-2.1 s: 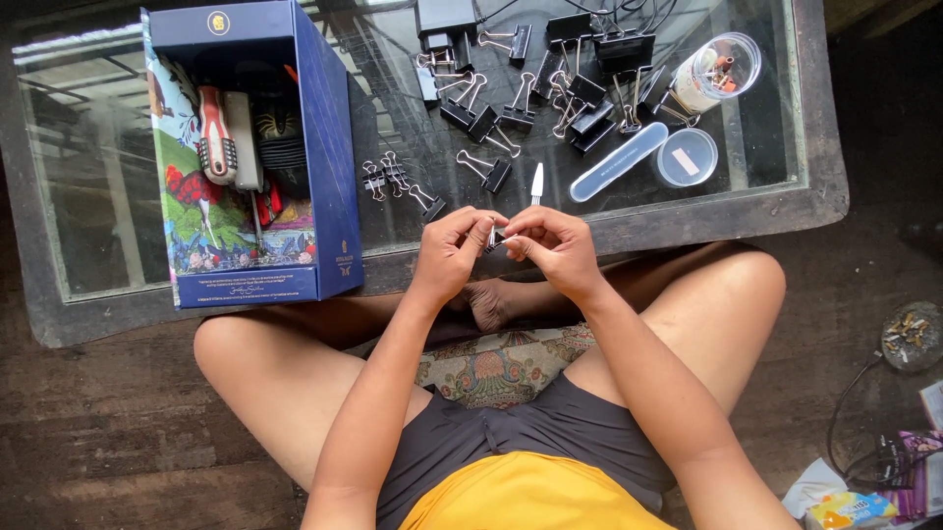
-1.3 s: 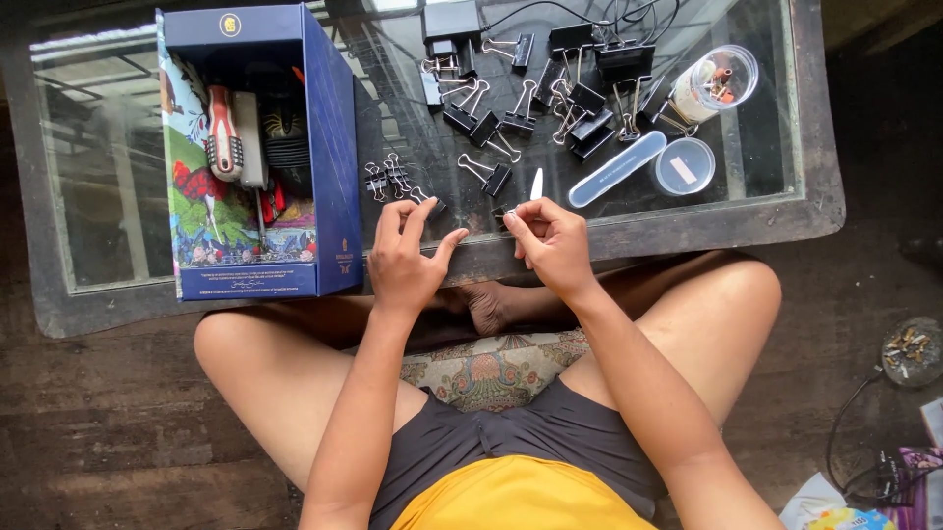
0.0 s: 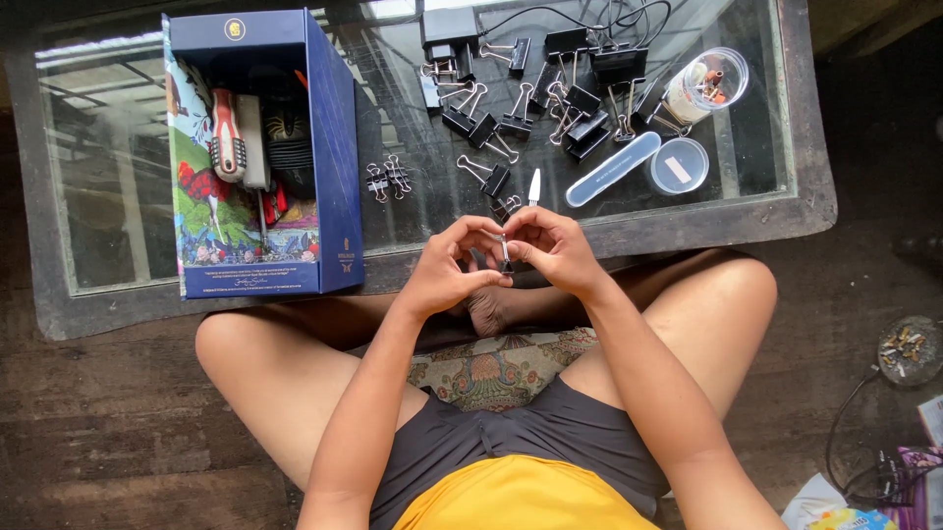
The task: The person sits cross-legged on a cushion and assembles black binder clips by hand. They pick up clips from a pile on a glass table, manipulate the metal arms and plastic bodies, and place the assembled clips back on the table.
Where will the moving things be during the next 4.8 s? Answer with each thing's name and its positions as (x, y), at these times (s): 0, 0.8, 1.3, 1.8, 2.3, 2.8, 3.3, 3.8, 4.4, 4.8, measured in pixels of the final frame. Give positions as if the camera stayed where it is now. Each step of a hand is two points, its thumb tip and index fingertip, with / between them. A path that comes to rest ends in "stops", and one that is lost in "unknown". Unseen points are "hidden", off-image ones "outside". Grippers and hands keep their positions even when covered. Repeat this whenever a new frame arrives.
small black binder clip: (500, 262) (509, 267) (510, 270) (512, 276) (506, 271) (495, 252) (497, 248) (498, 254) (500, 250) (498, 231)
left hand: (512, 283)/(503, 230) (515, 292)/(511, 245) (515, 290)/(513, 243) (511, 296)/(512, 250) (510, 289)/(508, 246) (503, 266)/(490, 226) (503, 260)/(500, 220) (515, 270)/(512, 220) (500, 255)/(482, 236) (504, 251)/(495, 227)
right hand: (506, 244)/(504, 232) (508, 257)/(511, 245) (509, 257)/(515, 245) (514, 258)/(518, 248) (516, 255)/(527, 248) (506, 254)/(522, 257) (504, 260)/(512, 259) (505, 275)/(514, 271) (504, 272)/(513, 269) (499, 250)/(500, 245)

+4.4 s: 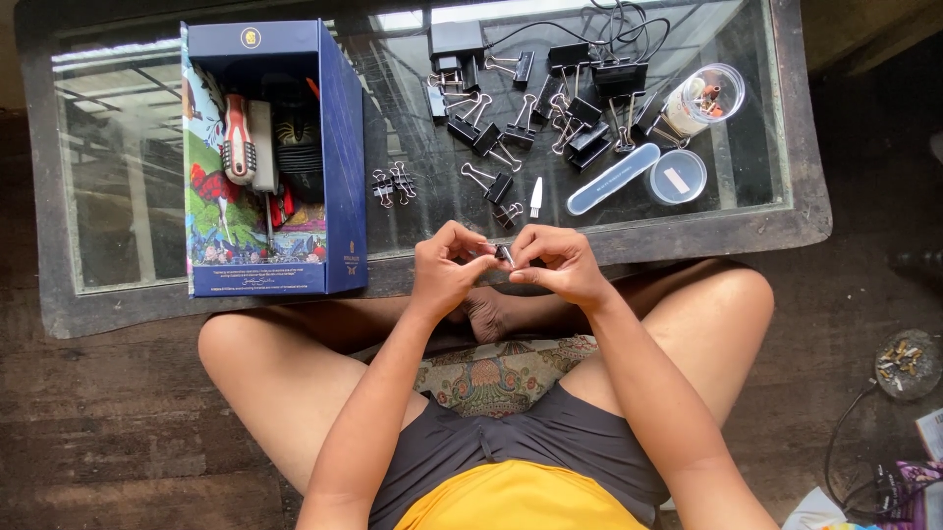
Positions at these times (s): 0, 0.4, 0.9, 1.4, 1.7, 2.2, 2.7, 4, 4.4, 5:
small black binder clip: (507, 215) (507, 215) (507, 215) (508, 219) (523, 220) (515, 225) (515, 221) (507, 234) stops
small black binder clip: (502, 255) (501, 236) (490, 223) (472, 222) (483, 224) (487, 223) (487, 228) (494, 236) stops
left hand: (503, 260)/(485, 241) (506, 256)/(498, 232) (493, 240)/(486, 219) (459, 227)/(479, 219) (475, 235)/(480, 223) (479, 236)/(482, 209) (475, 233)/(481, 217) (480, 235)/(490, 227) stops
right hand: (506, 277)/(515, 273) (502, 255)/(503, 250) (527, 235)/(516, 232) (515, 215)/(515, 212) (543, 214)/(538, 213) (521, 237)/(529, 209) (519, 235)/(527, 210) (515, 240)/(528, 233) stops

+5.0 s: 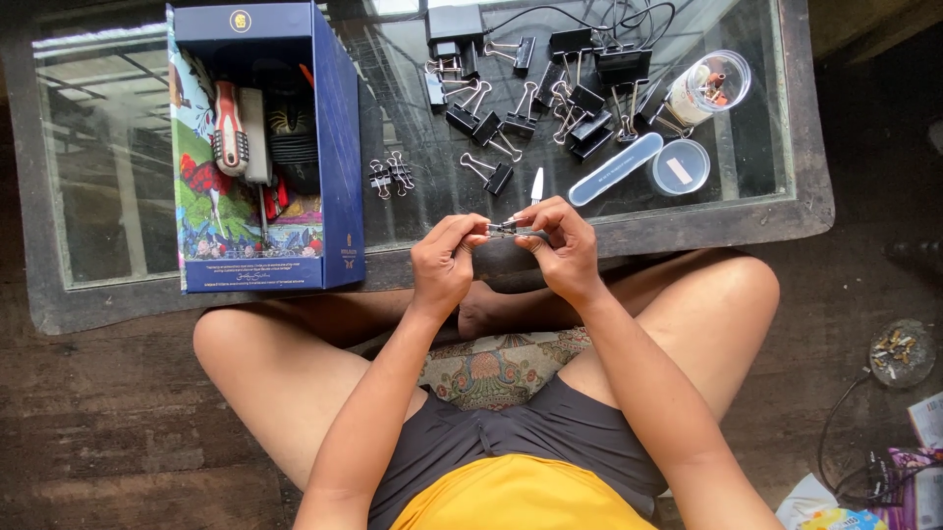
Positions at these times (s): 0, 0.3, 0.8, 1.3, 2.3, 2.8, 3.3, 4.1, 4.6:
left hand: (481, 227)/(491, 224) (480, 227)/(491, 224) (491, 234)/(491, 221) (499, 245)/(493, 221) (489, 224)/(493, 237) (493, 233)/(493, 243) (505, 248)/(494, 225) (512, 250)/(500, 230) (514, 249)/(502, 227)
right hand: (517, 233)/(531, 231) (516, 234)/(532, 234) (519, 229)/(532, 219) (516, 236)/(522, 206) (517, 233)/(511, 215) (519, 227)/(505, 218) (522, 222)/(509, 211) (518, 229)/(508, 228) (518, 225)/(508, 224)

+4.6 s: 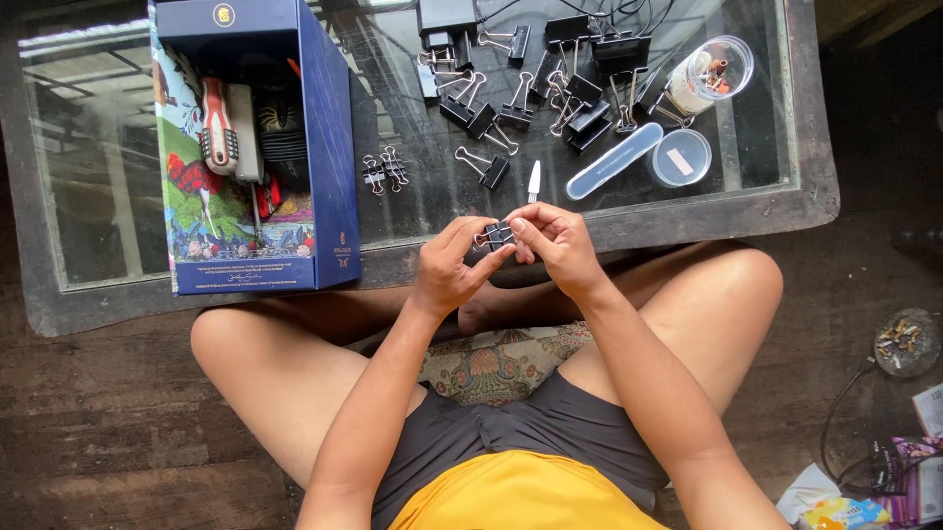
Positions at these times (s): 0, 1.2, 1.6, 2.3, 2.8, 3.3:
small black binder clip: (502, 234) (506, 216) (508, 226) (497, 225) (498, 213) (488, 217)
small black binder clip: (494, 237) (498, 216) (500, 225) (490, 222) (489, 213) (479, 218)
left hand: (510, 245)/(498, 224) (488, 222)/(490, 219) (497, 233)/(478, 189) (486, 231)/(477, 205) (483, 223)/(468, 197) (465, 210)/(453, 207)
right hand: (515, 221)/(505, 220) (515, 226)/(513, 211) (502, 234)/(502, 215) (495, 234)/(495, 214) (508, 224)/(513, 200) (497, 234)/(504, 220)

